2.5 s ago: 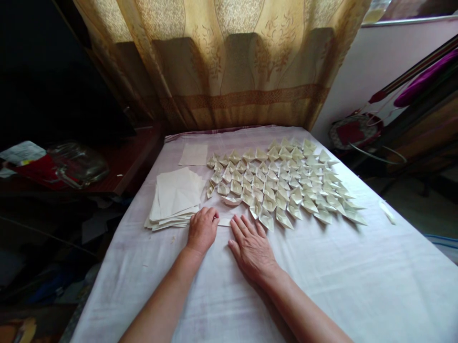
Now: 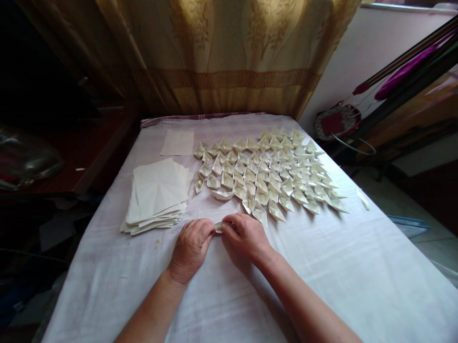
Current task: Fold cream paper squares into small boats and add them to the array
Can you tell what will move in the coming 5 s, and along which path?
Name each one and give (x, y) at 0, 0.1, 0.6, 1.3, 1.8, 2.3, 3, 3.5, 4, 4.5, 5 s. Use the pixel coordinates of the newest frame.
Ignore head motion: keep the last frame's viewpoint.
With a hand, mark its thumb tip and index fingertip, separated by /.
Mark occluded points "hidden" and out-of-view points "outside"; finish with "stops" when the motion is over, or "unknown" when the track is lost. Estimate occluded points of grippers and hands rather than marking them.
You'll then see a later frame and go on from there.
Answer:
cream paper boat: (218, 228) (220, 229) (217, 227) (202, 218) (206, 221) (212, 228) (207, 224) (208, 196) (196, 165) stops
left hand: (211, 231)/(216, 231) (211, 231)/(218, 232) (211, 231)/(218, 226) (201, 220)/(196, 207) (203, 223)/(202, 207) (204, 228)/(204, 208) (201, 222)/(204, 215) (193, 213)/(197, 213) (186, 210)/(193, 213) (189, 210)/(193, 213) (191, 211)/(194, 213)
right hand: (225, 226)/(223, 226) (227, 223)/(224, 225) (223, 223)/(223, 228) (211, 222)/(208, 225) (215, 229)/(214, 239) (220, 227)/(218, 235) (215, 240)/(212, 233) (209, 196)/(209, 198) (194, 166)/(197, 167) (191, 168)/(194, 170) (214, 218)/(211, 219)

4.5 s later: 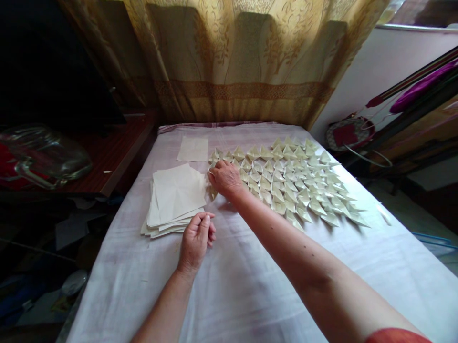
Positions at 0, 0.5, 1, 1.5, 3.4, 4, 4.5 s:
cream paper square: (177, 192) (177, 192) (177, 192) (178, 191) (233, 251) (239, 252) (236, 253)
left hand: (211, 216)/(213, 218) (213, 216)/(213, 219) (221, 223)/(222, 224) (202, 223)/(202, 214) (227, 300)/(233, 291) (232, 267)/(239, 249) (250, 288)/(252, 259)
right hand: (209, 174)/(211, 176) (234, 225)/(229, 226) (248, 242)/(242, 242) (250, 245)/(244, 245) (265, 282)/(268, 292) (253, 248)/(253, 255) (257, 247)/(256, 224)

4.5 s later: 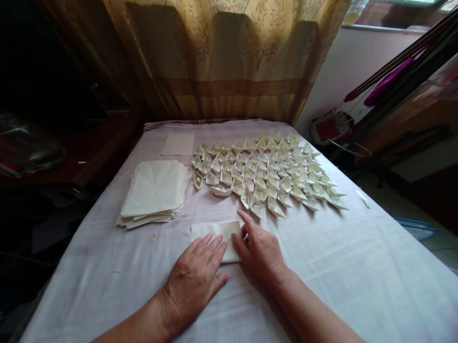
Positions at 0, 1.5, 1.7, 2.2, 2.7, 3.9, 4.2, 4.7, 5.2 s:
cream paper square: (217, 241) (217, 237) (217, 237) (217, 237) (217, 242) (218, 246) (220, 246) (221, 242) (231, 255)
left hand: (227, 274)/(230, 245) (228, 267)/(227, 242) (227, 268)/(227, 243) (226, 267)/(227, 243) (226, 270)/(227, 244) (185, 296)/(201, 266) (210, 267)/(207, 267) (224, 253)/(227, 262) (211, 268)/(220, 268)
right hand: (237, 234)/(237, 212) (237, 230)/(238, 235) (236, 230)/(238, 234) (229, 247)/(234, 256) (227, 259)/(235, 253) (242, 257)/(242, 253) (247, 256)/(242, 255) (249, 253)/(243, 253) (250, 257)/(235, 245)

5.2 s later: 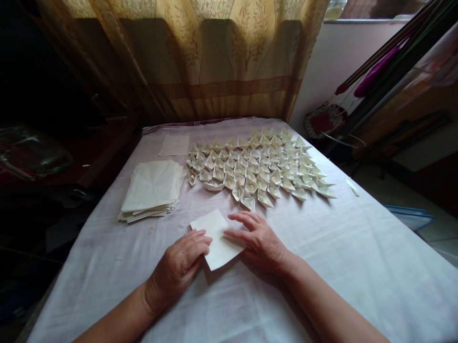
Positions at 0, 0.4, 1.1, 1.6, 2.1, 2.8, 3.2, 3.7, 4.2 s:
cream paper square: (217, 239) (209, 238) (208, 233) stops
left hand: (201, 252)/(209, 252) (197, 256)/(200, 256) (196, 246)/(206, 241) (204, 255)/(210, 243) (204, 254)/(210, 244) (204, 254)/(210, 243) (205, 254)/(211, 243) stops
right hand: (240, 244)/(225, 233) (226, 244)/(224, 248) (223, 230)/(224, 238) (221, 230)/(218, 230) (220, 232)/(219, 234) (220, 232)/(220, 236) (219, 230)/(220, 235) (222, 231)/(222, 236) (218, 235)/(225, 242)

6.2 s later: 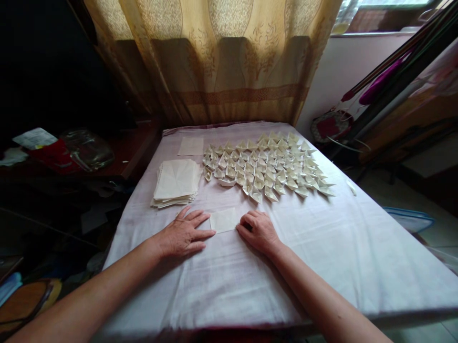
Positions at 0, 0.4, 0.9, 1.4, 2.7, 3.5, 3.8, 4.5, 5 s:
left hand: (205, 246)/(215, 234) (206, 246)/(215, 234) (215, 234)/(217, 227) (220, 236)/(220, 224) (217, 226)/(217, 218) (224, 243)/(229, 228) stops
right hand: (239, 225)/(243, 228) (241, 224)/(240, 226) (226, 235)/(222, 236) (226, 232)/(222, 233) (231, 226)/(233, 233) (231, 224)/(234, 230) (231, 224)/(233, 226) (231, 224)/(233, 226) (235, 225)/(234, 225)

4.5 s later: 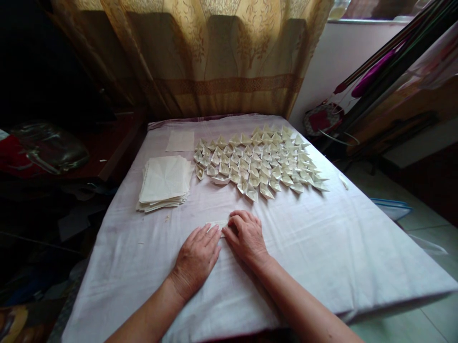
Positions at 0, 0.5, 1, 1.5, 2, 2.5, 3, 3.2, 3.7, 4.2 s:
left hand: (218, 246)/(223, 231) (217, 246)/(223, 232) (218, 246)/(222, 232) (218, 248)/(224, 233) (211, 252)/(219, 240) (202, 246)/(205, 241) (214, 233)/(216, 220) (214, 234)/(217, 220) (207, 232)/(215, 231) (213, 243)/(215, 239)
right hand: (226, 226)/(228, 228) (231, 227)/(229, 227) (231, 242)/(224, 235) (228, 252)/(221, 237) (231, 252)/(223, 238) (232, 251)/(223, 239) (235, 235)/(229, 224) (229, 233)/(228, 226) (227, 232)/(223, 234) (225, 235)/(222, 233)

